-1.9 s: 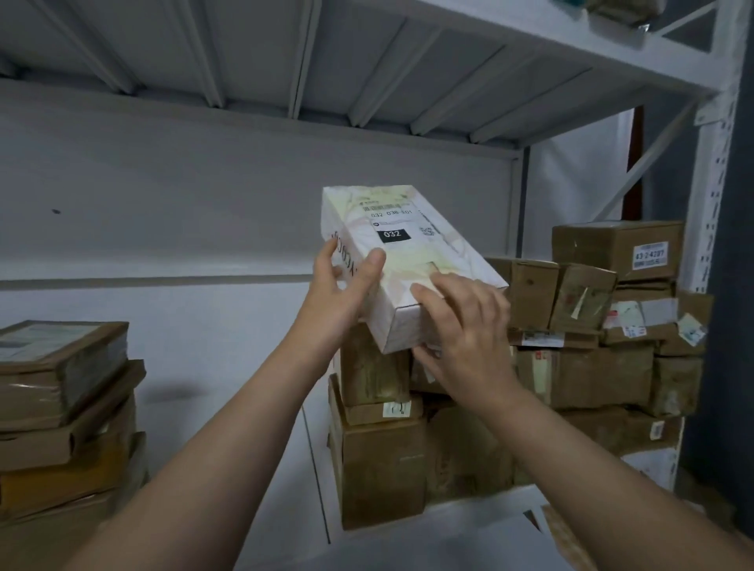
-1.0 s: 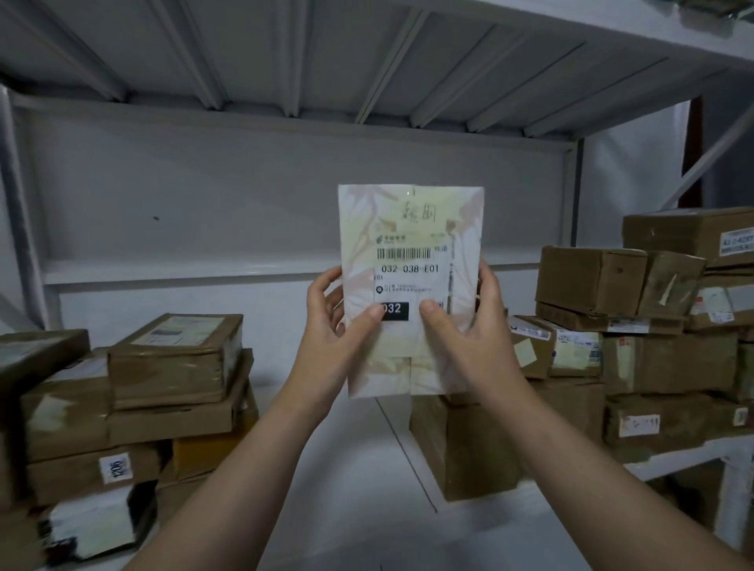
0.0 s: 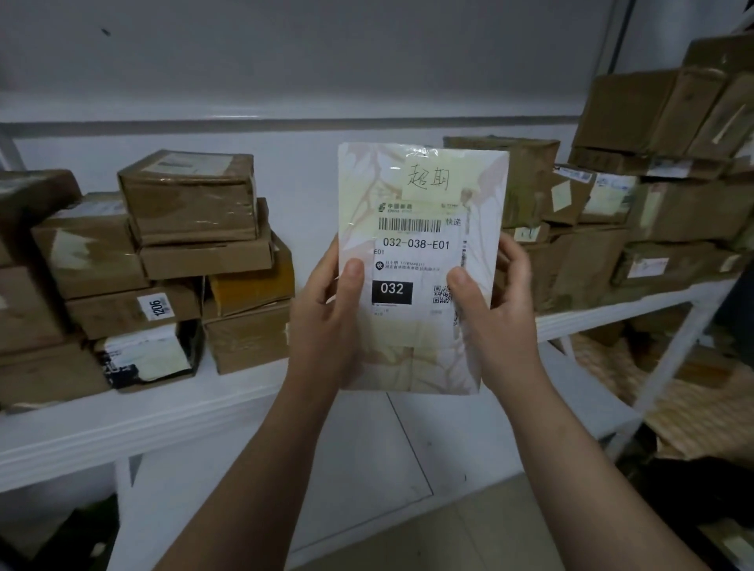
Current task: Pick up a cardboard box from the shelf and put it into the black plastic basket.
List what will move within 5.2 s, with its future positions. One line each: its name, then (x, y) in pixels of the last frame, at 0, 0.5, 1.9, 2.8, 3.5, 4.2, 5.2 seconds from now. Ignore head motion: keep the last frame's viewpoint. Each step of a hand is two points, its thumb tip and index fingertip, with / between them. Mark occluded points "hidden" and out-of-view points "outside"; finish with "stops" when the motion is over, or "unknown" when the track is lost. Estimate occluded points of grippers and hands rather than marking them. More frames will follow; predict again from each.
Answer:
white patterned parcel box labeled 032: (418, 268) (596, 400) outside outside outside hidden hidden
brown cardboard box marked 4-3-41 in red: (522, 179) (522, 179) (522, 179) (522, 179) (522, 179) (522, 179) (501, 168)
left hand: (355, 261)/(362, 248) (524, 387)/(526, 354) outside outside outside outside (472, 222)/(463, 199)
right hand: (449, 272)/(486, 232) (629, 407)/(665, 389) outside outside outside outside (478, 168)/(509, 134)

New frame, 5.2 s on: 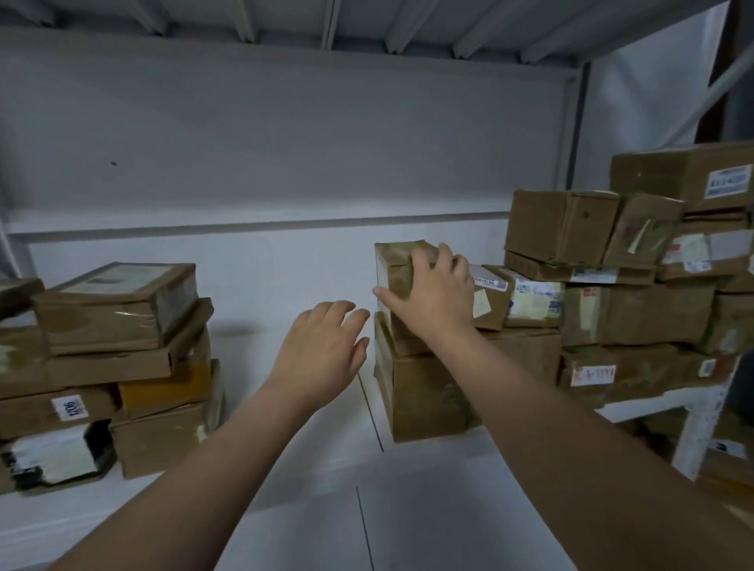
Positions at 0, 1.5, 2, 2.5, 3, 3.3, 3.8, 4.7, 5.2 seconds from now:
brown cardboard box marked 4-3-41 in red: (409, 280) (309, 266) (282, 241) (282, 282) (268, 396) (249, 408) (254, 418) stops
small cardboard box with diamond sticker: (488, 297) (488, 297) (488, 297) (488, 297) (488, 297) (488, 297) (488, 297) (480, 293) (484, 268)
left hand: (362, 337)/(360, 313) (281, 257)/(245, 223) (255, 274)/(271, 254) (245, 309)/(262, 296) (251, 431)/(249, 396) (219, 456)/(222, 415) (245, 425)/(249, 400) (473, 304)/(465, 263) (478, 311)/(466, 281)
right hand: (378, 283)/(414, 251) (356, 246)/(371, 195) (329, 287)/(344, 282) (326, 309)/(333, 282) (280, 403)/(299, 374) (264, 441)/(266, 396) (288, 415)/(289, 384) (513, 312)/(517, 285) (528, 285)/(516, 291)

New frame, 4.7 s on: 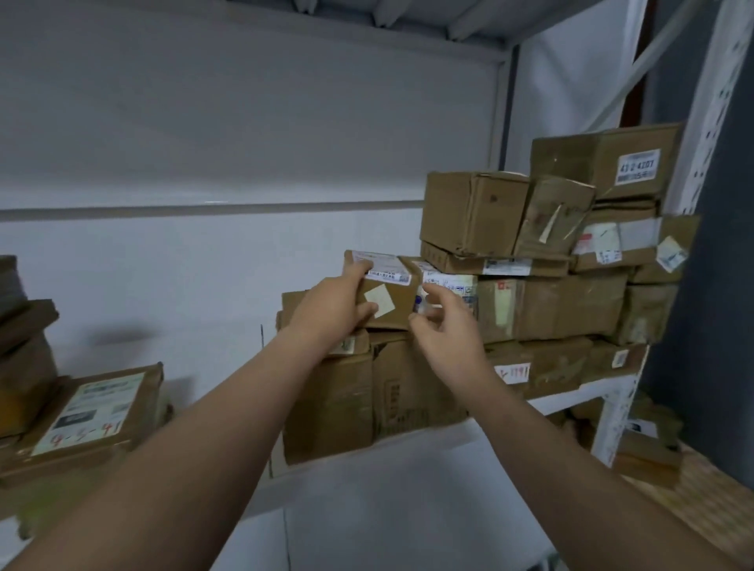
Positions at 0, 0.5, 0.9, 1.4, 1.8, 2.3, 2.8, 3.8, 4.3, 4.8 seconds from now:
small cardboard box with diamond sticker: (383, 288) (375, 260) (397, 280) (352, 302) (228, 328) (64, 396) (21, 387) (50, 390) stops
flat Happy New Year cardboard box: (300, 313) (300, 313) (300, 313) (300, 313) (300, 313) (300, 313) (300, 313) (315, 326) (312, 310) (300, 325)
left hand: (375, 301)/(367, 254) (370, 311)/(356, 276) (383, 329)/(359, 277) (338, 356)/(308, 296) (186, 381)/(179, 329) (17, 435)/(19, 375) (5, 443)/(24, 392) (312, 378)/(306, 344) (319, 398)/(300, 361) (254, 371)/(248, 341)
right hand: (412, 310)/(421, 278) (417, 280)/(410, 286) (428, 316)/(440, 270) (388, 342)/(399, 288) (255, 369)/(273, 303) (80, 409)/(75, 375) (83, 394)/(79, 347) (346, 346)/(349, 333) (348, 355)/(375, 310) (336, 376)/(348, 334)

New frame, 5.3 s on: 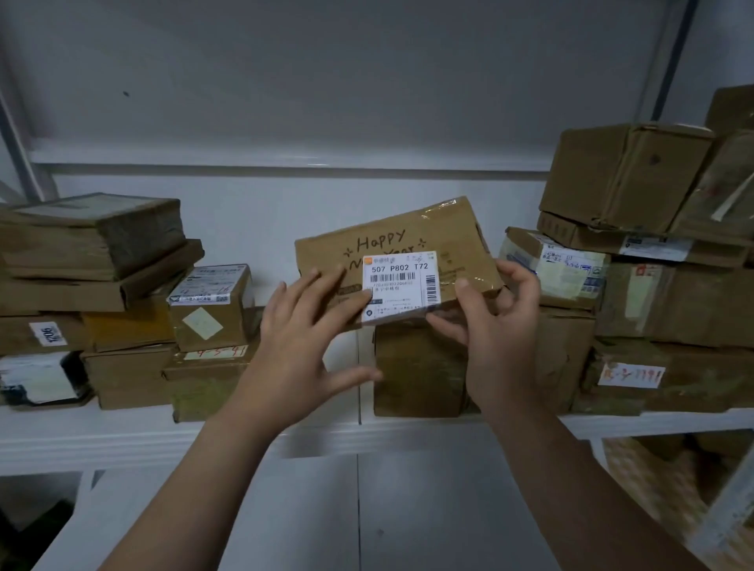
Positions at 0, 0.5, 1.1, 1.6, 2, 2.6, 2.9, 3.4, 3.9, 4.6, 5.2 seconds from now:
flat Happy New Year cardboard box: (398, 264) (316, 299) (263, 257) (222, 270) (211, 272) (211, 272) (211, 272) (211, 272) (211, 272) (211, 272) hidden
brown cardboard box marked 2-2 in blue: (418, 371) (418, 371) (418, 371) (418, 371) (418, 371) (414, 340) (414, 328) (386, 369) (387, 368) (381, 452) outside
left hand: (381, 363)/(368, 288) (236, 269)/(231, 257) (213, 327)/(234, 279) (208, 307)/(216, 270) (229, 297)/(227, 277) (413, 330)/(409, 306) (408, 337)/(397, 335) (386, 432)/(343, 383) (373, 417)/(332, 376) (326, 517)/(319, 432) outside
right hand: (459, 282)/(490, 265) (402, 259)/(406, 230) (280, 241)/(281, 225) (245, 264)/(239, 260) (266, 267)/(254, 258) (453, 328)/(455, 315) (447, 334)/(457, 340) (417, 408)/(445, 386) (430, 410)/(449, 360) (410, 533)/(437, 465) outside

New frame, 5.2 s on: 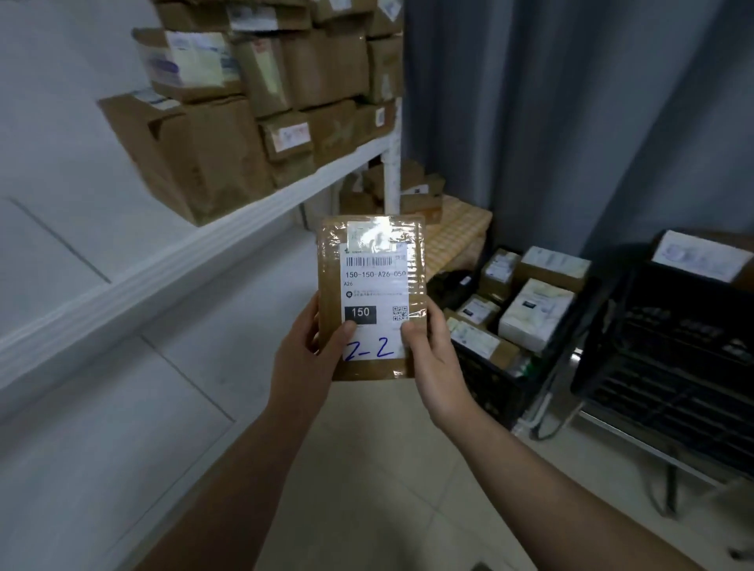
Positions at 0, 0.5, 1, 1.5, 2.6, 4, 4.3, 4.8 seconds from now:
brown cardboard box marked 2-2 in blue: (372, 298) (501, 279) (503, 254) (492, 271) (490, 260) hidden hidden hidden
left hand: (352, 322)/(340, 288) (487, 285)/(476, 280) (487, 255)/(481, 249) (477, 272)/(474, 271) (465, 256)/(461, 248) outside outside outside
right hand: (403, 318)/(413, 291) (527, 298)/(528, 281) (514, 272)/(526, 263) (501, 281)/(506, 272) (501, 263)/(499, 255) outside outside outside

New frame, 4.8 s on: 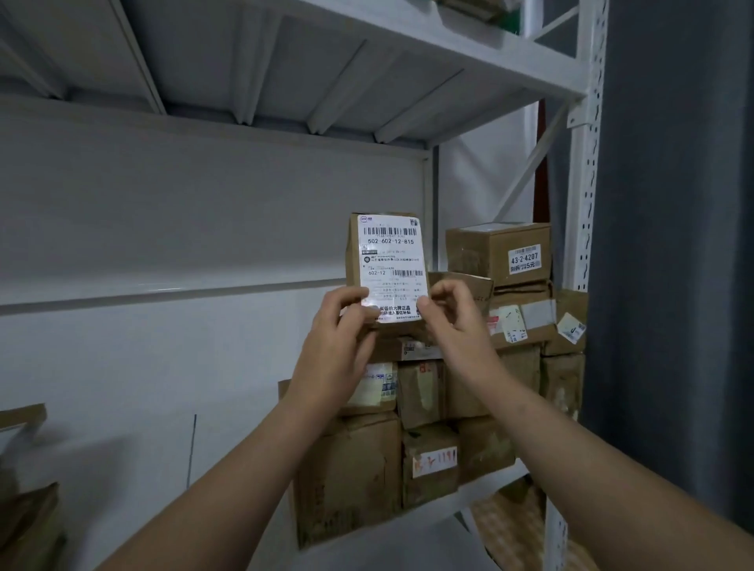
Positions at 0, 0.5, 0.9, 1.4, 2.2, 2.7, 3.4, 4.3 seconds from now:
small cardboard box with large white label: (388, 271) (376, 269) (217, 353) outside outside outside stops
small cardboard box marked 4-3-11 in black: (465, 294) (465, 294) (465, 294) (465, 294) (465, 294) (465, 294) (446, 303) (436, 271)
left hand: (371, 335)/(371, 314) (352, 344)/(350, 320) (204, 448)/(213, 400) outside outside (36, 454)/(55, 408) (439, 343)/(427, 294) (439, 284)/(428, 286)
right hand: (416, 298)/(422, 294) (411, 307)/(418, 294) (238, 425)/(242, 360) outside outside (144, 436)/(138, 404) (482, 342)/(495, 311) (490, 274)/(496, 279)

